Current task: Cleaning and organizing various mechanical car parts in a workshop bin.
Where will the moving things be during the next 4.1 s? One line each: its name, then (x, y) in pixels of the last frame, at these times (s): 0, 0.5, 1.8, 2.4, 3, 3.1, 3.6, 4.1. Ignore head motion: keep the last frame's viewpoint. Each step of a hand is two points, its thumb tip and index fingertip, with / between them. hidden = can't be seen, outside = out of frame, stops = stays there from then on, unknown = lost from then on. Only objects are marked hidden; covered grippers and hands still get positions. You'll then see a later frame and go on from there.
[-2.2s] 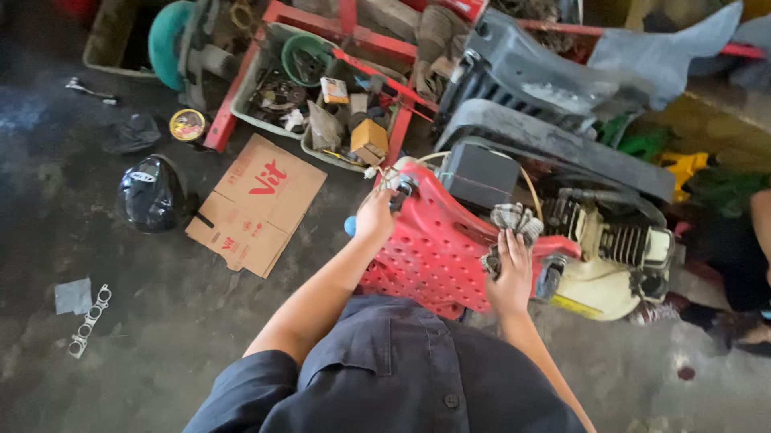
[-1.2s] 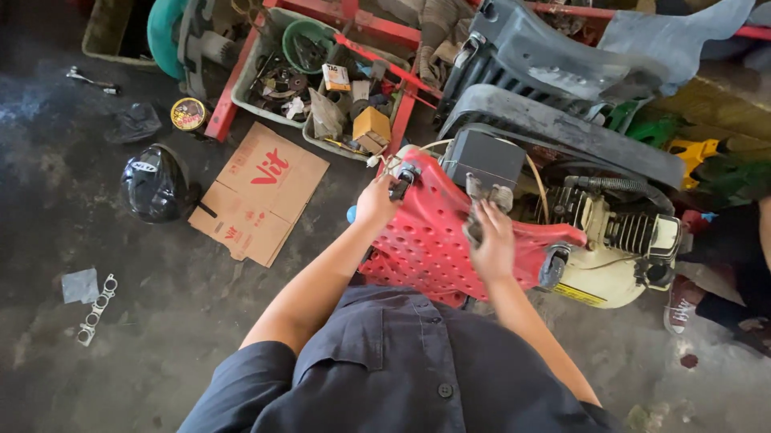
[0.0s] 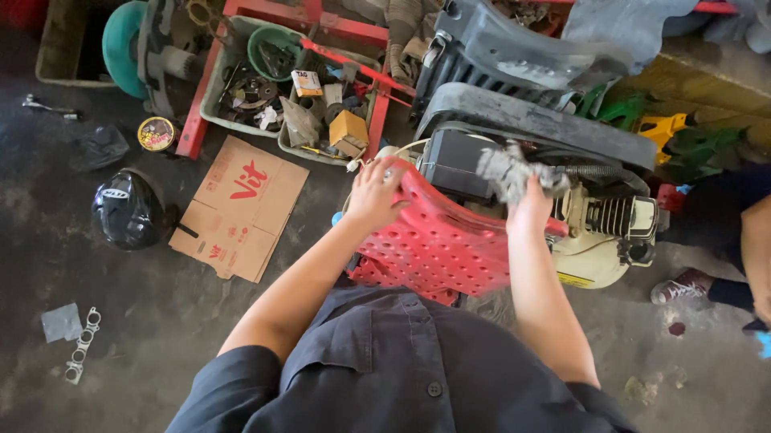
gray checked rag: (516, 174) (448, 139) (547, 127) (463, 101) (493, 110) (478, 104) (520, 124) (488, 104)
left hand: (407, 205)/(404, 165) (420, 208)/(430, 174) (417, 211)/(429, 178) (420, 213)/(436, 178) stops
right hand: (534, 171)/(528, 164) (435, 159)/(454, 139) (554, 124)/(554, 130) (463, 133)/(460, 106) (478, 124)/(486, 105) (475, 105)/(460, 110) (506, 147)/(509, 123) (479, 136)/(477, 111)

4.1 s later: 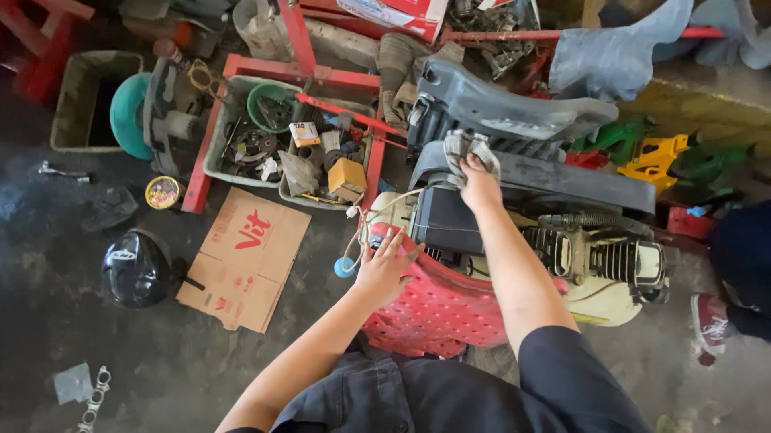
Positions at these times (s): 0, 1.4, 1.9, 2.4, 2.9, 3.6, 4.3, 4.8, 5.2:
gray checked rag: (471, 153) (448, 259) (477, 280) (471, 292) (487, 290) (546, 199) (494, 157) (504, 159) (527, 169)
left hand: (410, 281)/(422, 245) (277, 305)/(274, 300) (297, 228)/(299, 222) (319, 188)/(322, 182) (348, 180)/(354, 172) (456, 169)/(465, 146) (457, 154)/(464, 137) stops
right hand: (467, 184)/(462, 160) (450, 263)/(455, 254) (477, 282)/(487, 278) (480, 301)/(491, 300) (496, 291)/(502, 295) (512, 217)/(539, 203) (483, 171)/(488, 151) (491, 164)/(500, 147) (514, 178)/(521, 163)

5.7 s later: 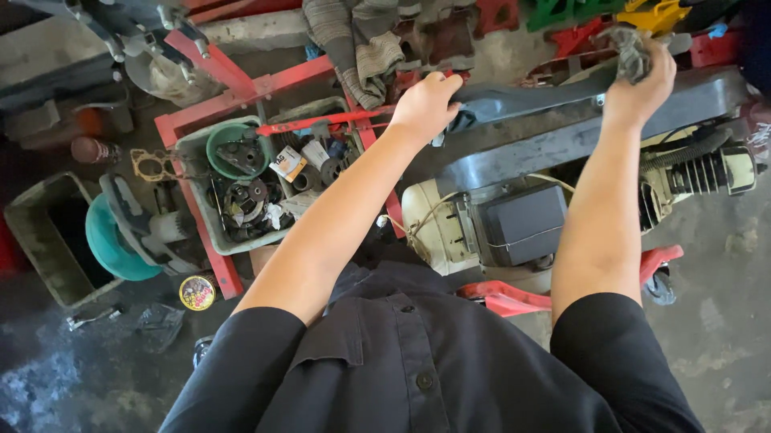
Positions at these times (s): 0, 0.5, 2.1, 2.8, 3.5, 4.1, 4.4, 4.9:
gray checked rag: (630, 53) (531, 98) hidden (553, 128) (566, 126) (532, 138) (570, 124) (626, 104)
left hand: (458, 107)/(455, 86) (459, 107)/(456, 87) (465, 119)/(460, 104) stops
right hand: (627, 63)/(641, 40) (508, 112)/(532, 88) unknown

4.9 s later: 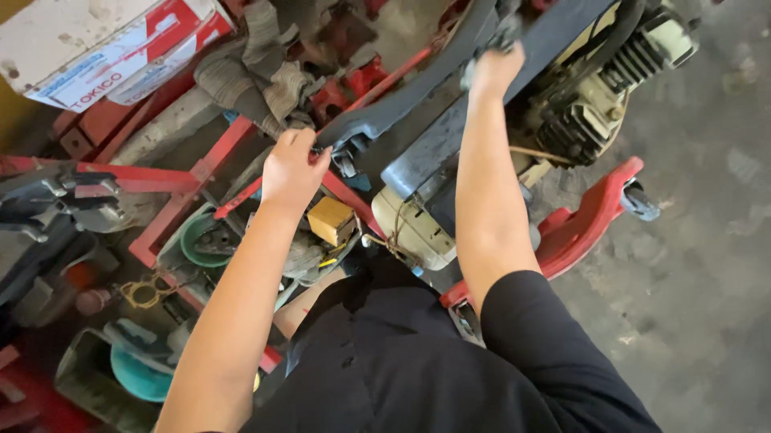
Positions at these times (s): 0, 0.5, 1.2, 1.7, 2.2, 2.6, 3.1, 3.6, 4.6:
gray checked rag: (496, 46) (503, 20) (405, 130) (428, 128) (389, 97) (334, 107) (284, 182) (269, 216) (281, 217)
left hand: (328, 151)/(315, 142) (328, 153)/(315, 144) (326, 154)/(311, 147) (318, 154)/(303, 144) (232, 160)/(260, 135) (166, 223)/(212, 167) (133, 322)/(135, 289) (196, 311)/(190, 307) (189, 384)/(197, 362)
right hand: (495, 43)/(497, 27) (490, 40)/(491, 24) (397, 142)/(398, 129) (427, 140)/(439, 121) (372, 121)/(360, 106) (324, 132)/(315, 116) (293, 158)/(270, 160) (268, 190)/(252, 197) (296, 198)/(270, 201)

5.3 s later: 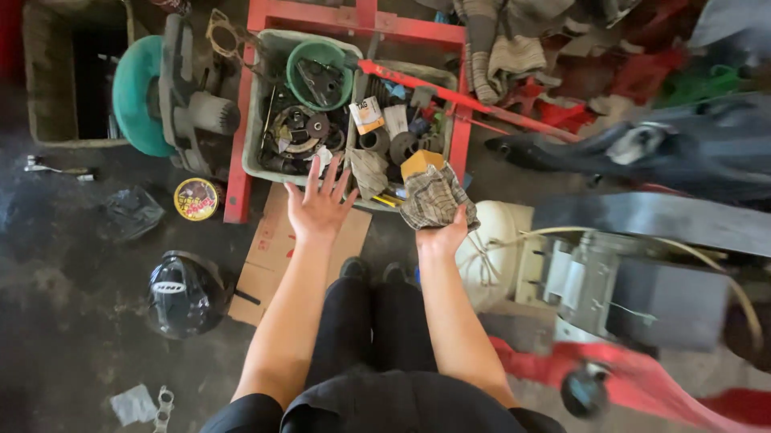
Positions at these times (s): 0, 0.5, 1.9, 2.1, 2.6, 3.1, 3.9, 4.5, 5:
gray checked rag: (436, 198) (422, 173) (382, 193) (373, 196) (402, 187) (409, 181) (397, 187) (406, 177) (428, 178)
translucent printed plastic bag: (367, 171) (367, 171) (342, 203) (344, 210) (340, 211) (343, 207) (306, 196) (326, 232) (326, 232)
left hand: (287, 180)/(319, 157) (346, 164)/(354, 159) (318, 200)/(326, 180) (319, 201)/(329, 183) (298, 198)/(301, 180) (299, 194)/(302, 178) (282, 177)/(278, 166) (348, 196)/(350, 183) (380, 224)/(380, 221)
right hand: (463, 203)/(448, 183) (437, 178)/(429, 165) (383, 180)/(372, 184) (368, 187)/(357, 191) (393, 193)/(390, 180) (397, 184)/(393, 177) (400, 174)/(404, 167) (412, 166)/(413, 162) (437, 169)/(437, 163)

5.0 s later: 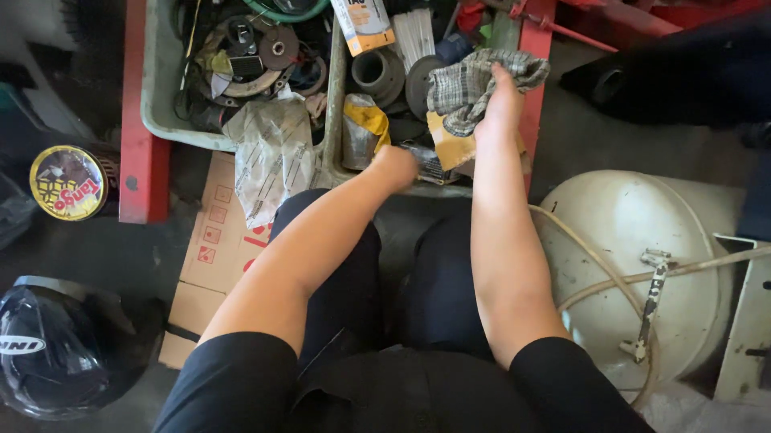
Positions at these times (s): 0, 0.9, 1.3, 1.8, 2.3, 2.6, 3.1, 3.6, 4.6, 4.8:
gray checked rag: (479, 87) (467, 97) (462, 100) (466, 99) (470, 98) (450, 95) (373, 135) (394, 129) (426, 120) (422, 120)
yellow wrapper: (367, 120) (367, 120) (367, 120) (386, 146) (394, 127) (317, 75) (177, 170) (215, 231) (203, 243) hidden
clear plastic bottle: (357, 144) (357, 144) (357, 144) (357, 144) (357, 144) (357, 144) (357, 144) (357, 144) (346, 143) (320, 126)
left hand: (401, 178)/(400, 174) (354, 120)/(353, 108) (364, 134)/(366, 113) (370, 129)/(367, 116) (369, 106)/(376, 95) (293, 41)/(300, 38) (171, 118)/(170, 116) (212, 166)/(202, 168) (340, 137)/(337, 100) (295, 119)/(283, 86)
right hand: (499, 65)/(496, 57) (484, 78)/(480, 71) (479, 78)/(476, 72) (482, 77)/(477, 71) (486, 75)/(479, 70) (458, 73)/(450, 69) (372, 117)/(375, 110) (386, 112)/(388, 111) (428, 101)/(428, 96) (427, 101)/(427, 96)

